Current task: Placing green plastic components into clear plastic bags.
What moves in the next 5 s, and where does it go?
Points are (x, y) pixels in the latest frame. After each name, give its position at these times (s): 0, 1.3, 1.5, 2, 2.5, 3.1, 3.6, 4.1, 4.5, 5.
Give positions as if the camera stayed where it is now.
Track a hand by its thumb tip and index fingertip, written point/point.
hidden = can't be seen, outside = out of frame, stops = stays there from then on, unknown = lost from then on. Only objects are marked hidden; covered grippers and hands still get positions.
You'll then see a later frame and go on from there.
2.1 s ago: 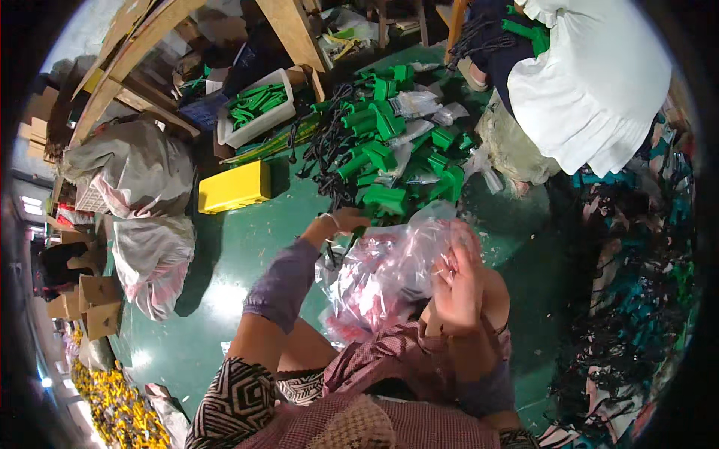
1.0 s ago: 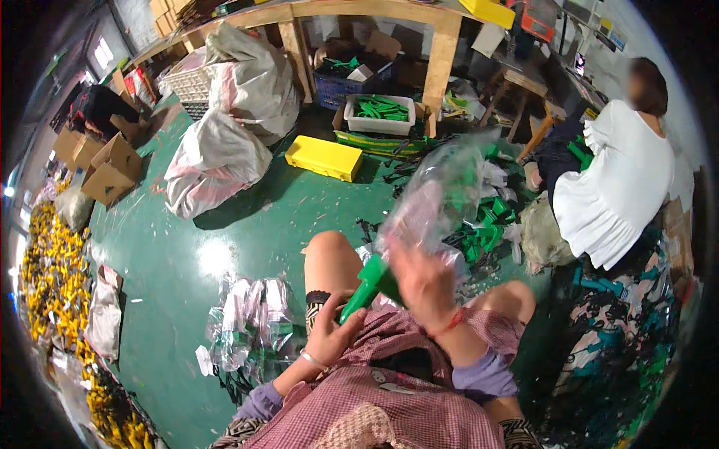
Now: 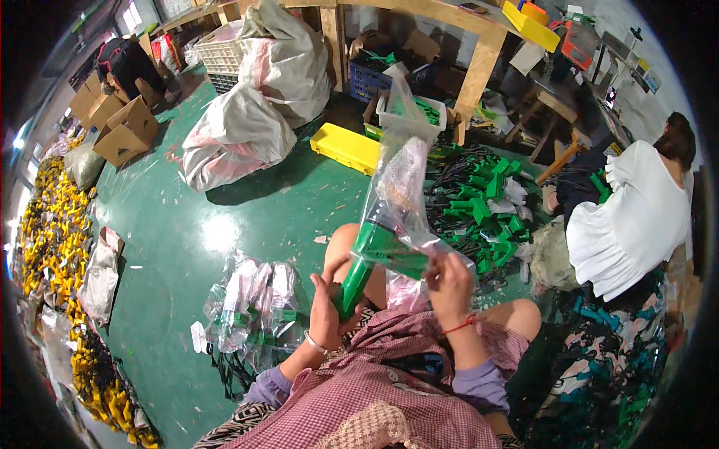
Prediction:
green plastic tool with wrapped blade and cord: (379, 233) (240, 307) (235, 308) (249, 298) (249, 298) hidden hidden hidden hidden hidden
clear plastic bag: (398, 191) (243, 301) stops
clear plastic bag: hidden hidden hidden (412, 269) (431, 263) (442, 275) (428, 257) (428, 253) (454, 281) (507, 264)
left hand: (313, 271)/(346, 257) (232, 326)/(230, 324) (216, 345)/(210, 337) (309, 266)/(311, 252) (423, 278)/(424, 278) (406, 281)/(401, 261) (417, 231)/(423, 233) (366, 235)/(362, 211) (457, 269)/(451, 270) (460, 218)/(457, 196)
right hand: (430, 268)/(432, 267) (445, 301)/(446, 304) (418, 292)/(419, 295) (413, 271)/(413, 276) (449, 297)/(449, 285) (494, 273)/(485, 271) (472, 271)/(477, 260) (483, 264)/(476, 264) (453, 283)/(456, 277) (533, 262)/(520, 261)

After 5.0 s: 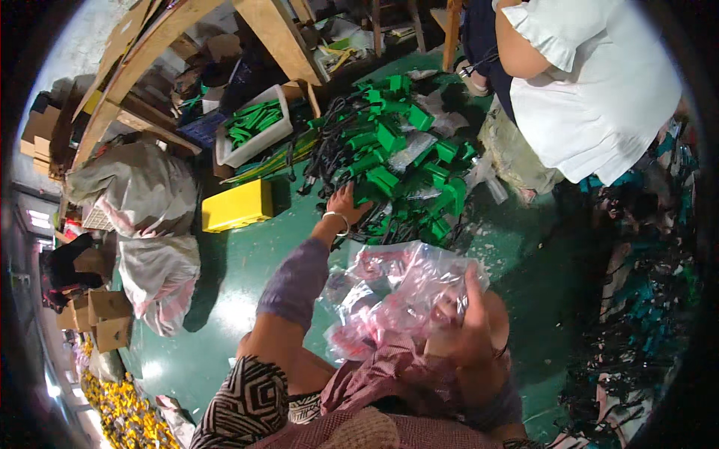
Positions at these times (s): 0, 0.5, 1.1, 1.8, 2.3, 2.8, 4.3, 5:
green plastic tool with wrapped blade and cord: (384, 180) (292, 235) (303, 407) (224, 391) (284, 424) (249, 411) hidden hidden
clear plastic bag: (427, 297) (416, 282) (334, 351) (256, 363) (324, 413) (262, 403) stops
left hand: (370, 204)/(351, 180) (269, 290)/(259, 271) (310, 447)/(295, 427) (228, 440)/(241, 402) outside/(286, 433) (254, 440)/(257, 442) (297, 392)/(297, 371) (305, 390)/(285, 371)
right hand: (472, 266)/(451, 270) (475, 274)/(471, 245) (293, 359)/(281, 340) outside (248, 343)/(237, 360) (395, 302)/(400, 297) (331, 389)/(326, 367) (353, 387)/(353, 373)

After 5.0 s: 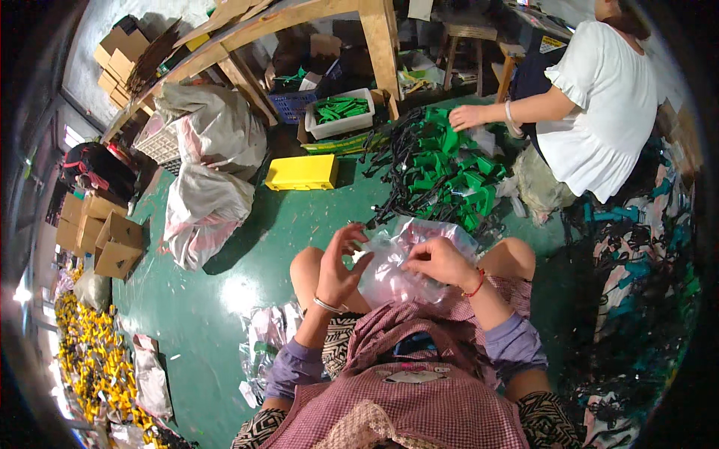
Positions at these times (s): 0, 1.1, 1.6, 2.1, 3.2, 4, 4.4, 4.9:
green plastic tool with wrapped blade and cord: hidden (470, 141) (440, 194) (435, 187) (350, 257) (327, 269) (301, 272) (274, 362)
clear plastic bag: (391, 258) (429, 246) (438, 243) (442, 241) (372, 212) (342, 255) (321, 264) (273, 356)
left hand: (372, 261)/(366, 235) (459, 150)/(446, 141) (408, 230)/(407, 233) (428, 209)/(421, 209) (320, 301)/(327, 282) (287, 316)/(316, 307) (280, 329)/(282, 319) (271, 395)/(267, 392)
right hand: (406, 274)/(406, 268) (469, 204)/(462, 207) (486, 208)/(473, 212) (489, 210)/(476, 213) (391, 280)/(380, 263) (374, 306)/(376, 307) (369, 214)/(353, 226) (427, 275)/(430, 272)

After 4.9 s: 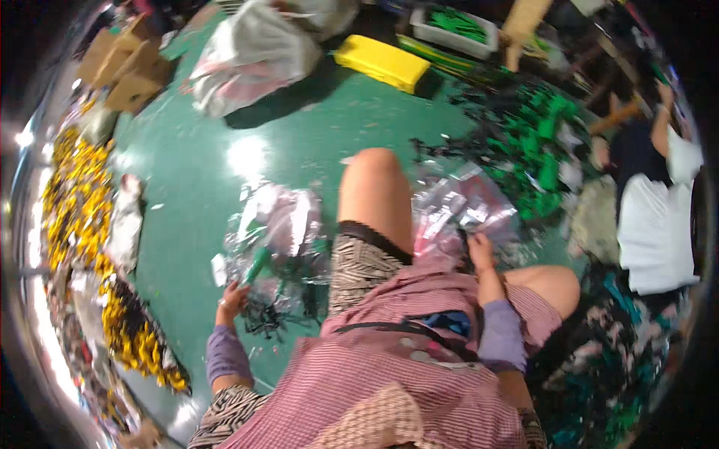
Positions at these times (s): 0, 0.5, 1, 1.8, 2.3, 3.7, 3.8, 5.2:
green plastic tool with wrapped blade and cord: (267, 245) (276, 215) hidden hidden hidden hidden hidden hidden
clear plastic bag: (270, 236) (271, 217) (271, 217) (271, 217) (271, 217) (271, 217) (271, 217) hidden
green plastic tool with wrapped blade and cord: hidden hidden hidden hidden hidden (467, 231) (468, 223) (452, 166)
clear plastic bag: hidden (449, 202) (455, 171) (473, 210) (513, 224) (543, 193) (541, 184) (475, 151)
left hand: (250, 281)/(246, 275) (254, 247)/(252, 233) (466, 201)/(454, 167) (462, 203)/(464, 191) (527, 225)/(524, 214) (422, 290)/(424, 253) (429, 287)/(429, 252) (359, 207)/(419, 204)
right hand: (472, 236)/(474, 235) (455, 209)/(455, 209) (479, 194)/(468, 184) (515, 256)/(508, 248) (570, 233)/(571, 229) (550, 199)/(555, 179) (533, 201)/(536, 176) (490, 257)/(490, 246)

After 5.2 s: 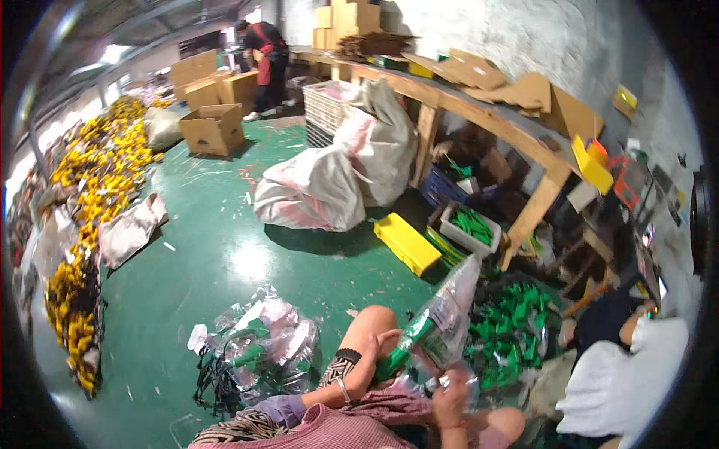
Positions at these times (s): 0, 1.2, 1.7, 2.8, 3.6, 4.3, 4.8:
green plastic tool with wrapped blade and cord: (427, 326) (277, 304) (256, 329) hidden hidden hidden hidden
clear plastic bag: (444, 320) (283, 318) (266, 331) stops
clear plastic bag: hidden hidden (406, 392) (444, 367) (447, 387) (426, 391) (438, 374)
left hand: (372, 332)/(402, 343) (263, 321)/(262, 319) (226, 335)/(223, 319) (433, 374)/(435, 371) (421, 369)/(420, 361) (426, 384)/(419, 375) (421, 380)/(418, 352)
right hand: (443, 384)/(444, 376) (453, 391)/(447, 397) (422, 393)/(432, 389) (427, 386)/(430, 374) (458, 373)/(456, 383) (428, 387)/(424, 385) (459, 380)/(458, 376)

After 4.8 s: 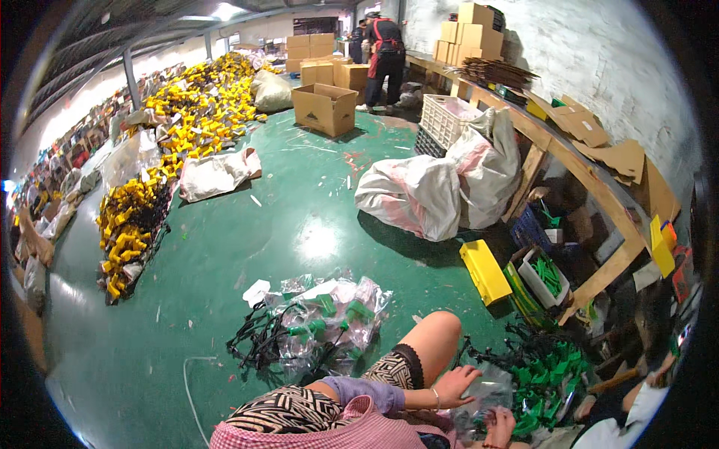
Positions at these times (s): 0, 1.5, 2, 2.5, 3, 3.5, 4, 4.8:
green plastic tool with wrapped blade and cord: hidden (545, 397) (554, 379) (511, 394) (517, 394) (540, 392) (541, 344) (476, 243)
clear plastic bag: (485, 398) (553, 441) outside (552, 397) (568, 405) (580, 396) (543, 356) (484, 248)
left hand: (471, 398)/(481, 371) (531, 386)/(523, 388) (534, 388)/(529, 387) (472, 402)/(483, 384) (479, 405)/(489, 386) (510, 388)/(517, 379) (494, 336)/(509, 346) (460, 253)/(457, 250)
right hand: (498, 411)/(498, 408) outside outside (577, 400)/(573, 393) (568, 394)/(574, 385) (535, 399)/(546, 385) (481, 424)/(484, 420) (498, 362)/(505, 354)

